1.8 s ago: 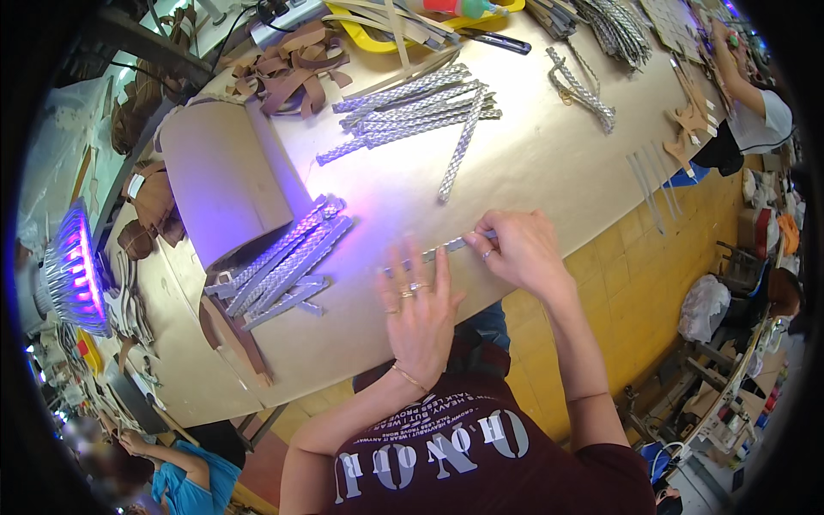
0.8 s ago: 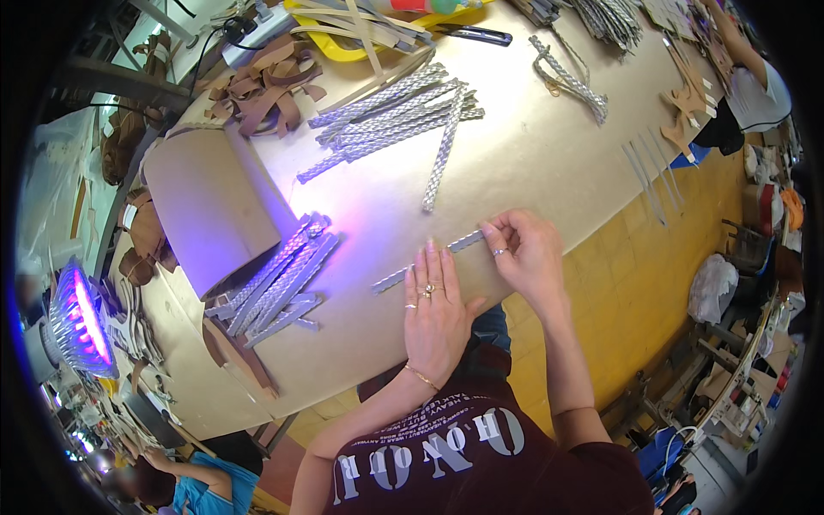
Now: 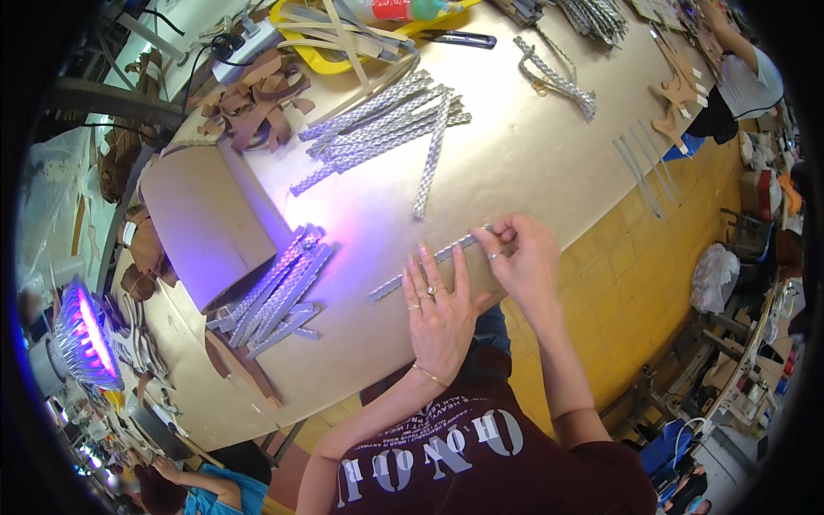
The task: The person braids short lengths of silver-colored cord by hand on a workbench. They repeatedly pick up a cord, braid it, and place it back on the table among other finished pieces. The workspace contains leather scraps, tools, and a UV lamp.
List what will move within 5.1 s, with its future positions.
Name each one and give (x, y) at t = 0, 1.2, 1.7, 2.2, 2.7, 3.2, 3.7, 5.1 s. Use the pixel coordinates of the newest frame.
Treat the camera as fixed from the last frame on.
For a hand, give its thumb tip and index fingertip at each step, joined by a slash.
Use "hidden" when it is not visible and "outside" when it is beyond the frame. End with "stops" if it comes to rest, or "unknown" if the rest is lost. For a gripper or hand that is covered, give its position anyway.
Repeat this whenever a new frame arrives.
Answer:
silver braided cord: (430, 261) (432, 258) (430, 263) (307, 307) hidden hidden hidden hidden
silver braided cord: hidden hidden hidden hidden (386, 120) (340, 92) (317, 284) (368, 254)
left hand: (482, 291)/(455, 247) (433, 322)/(384, 278) (419, 333)/(396, 309) (429, 351)/(434, 337) (425, 343)/(426, 331) (410, 343)/(406, 323) (276, 278)/(312, 259) (288, 230)/(312, 219)
right hand: (484, 229)/(496, 234) (468, 264)/(471, 231) (455, 260)/(451, 237) (342, 294)/(339, 277) (396, 138)/(397, 123) (368, 132)/(362, 126) (343, 315)/(353, 304) (437, 275)/(453, 304)

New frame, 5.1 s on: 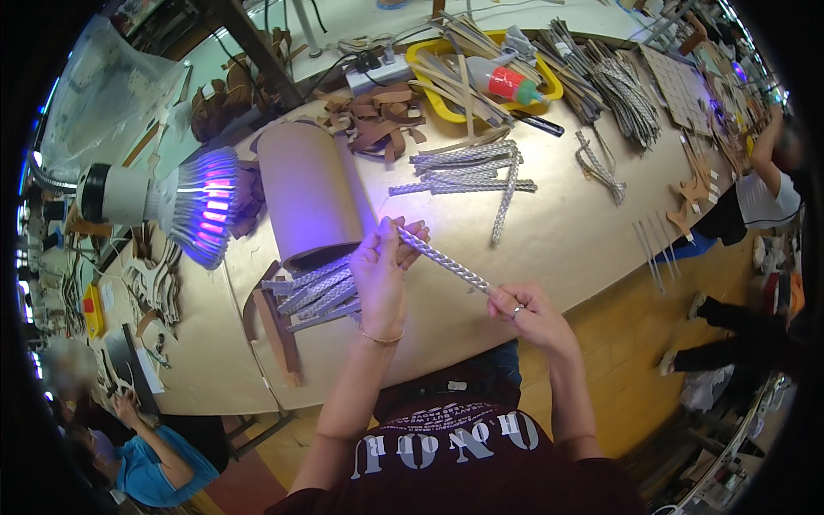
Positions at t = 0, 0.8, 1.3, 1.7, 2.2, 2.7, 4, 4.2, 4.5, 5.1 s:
silver braided cord: (444, 261) (487, 275) (487, 275) (487, 275) (487, 275) (489, 277) stops
thin gray strip: (646, 257) (643, 251) (645, 244) (487, 311) (461, 297) (475, 275) (485, 275) (485, 274) (488, 277) (493, 281)
left hand: (389, 222)/(405, 222) (485, 329)/(476, 283) (496, 353)/(498, 339) (451, 308)/(458, 298) (451, 307)/(445, 292) (448, 304)/(440, 284) (445, 306)/(438, 280) (445, 306)/(437, 279) (467, 319)/(456, 278) (470, 318)/(452, 276)
right hand: (493, 291)/(497, 319) (641, 245)/(649, 252) (643, 244)/(643, 247) (508, 305)/(511, 301) (472, 302)/(478, 298) (459, 274)/(466, 274) (472, 275)/(480, 281) (471, 275)/(479, 280) (467, 274)/(478, 279) (514, 283)/(521, 287)

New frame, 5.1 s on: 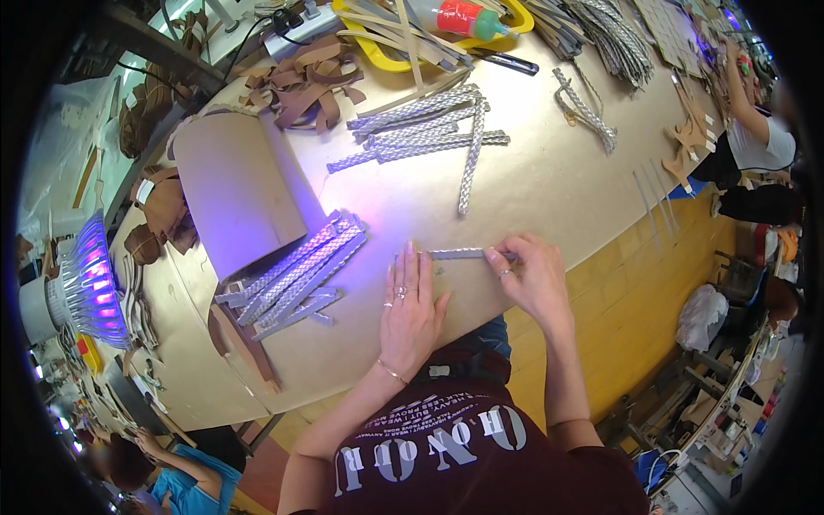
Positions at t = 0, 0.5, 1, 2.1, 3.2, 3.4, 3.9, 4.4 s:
silver braided cord: (466, 254) (458, 254) (469, 254) (466, 255) (470, 248) (469, 246) (416, 287) (309, 313)
thin gray strip: (466, 256) (458, 256) (469, 254) (466, 255) (470, 248) (469, 246) (416, 285) (311, 310)
left hand: (446, 295)/(420, 251) (456, 296)/(448, 251) (469, 295)/(461, 249) (465, 297)/(458, 249) (464, 290)/(457, 244) (456, 294)/(446, 248) (414, 295)/(407, 288) (331, 312)/(315, 297)
right hand: (492, 253)/(501, 256) (490, 252)/(496, 255) (519, 251)/(527, 257) (512, 255)/(519, 258) (526, 244)/(536, 234) (530, 243)/(535, 238) (489, 183)/(490, 175) (421, 135)/(423, 122)

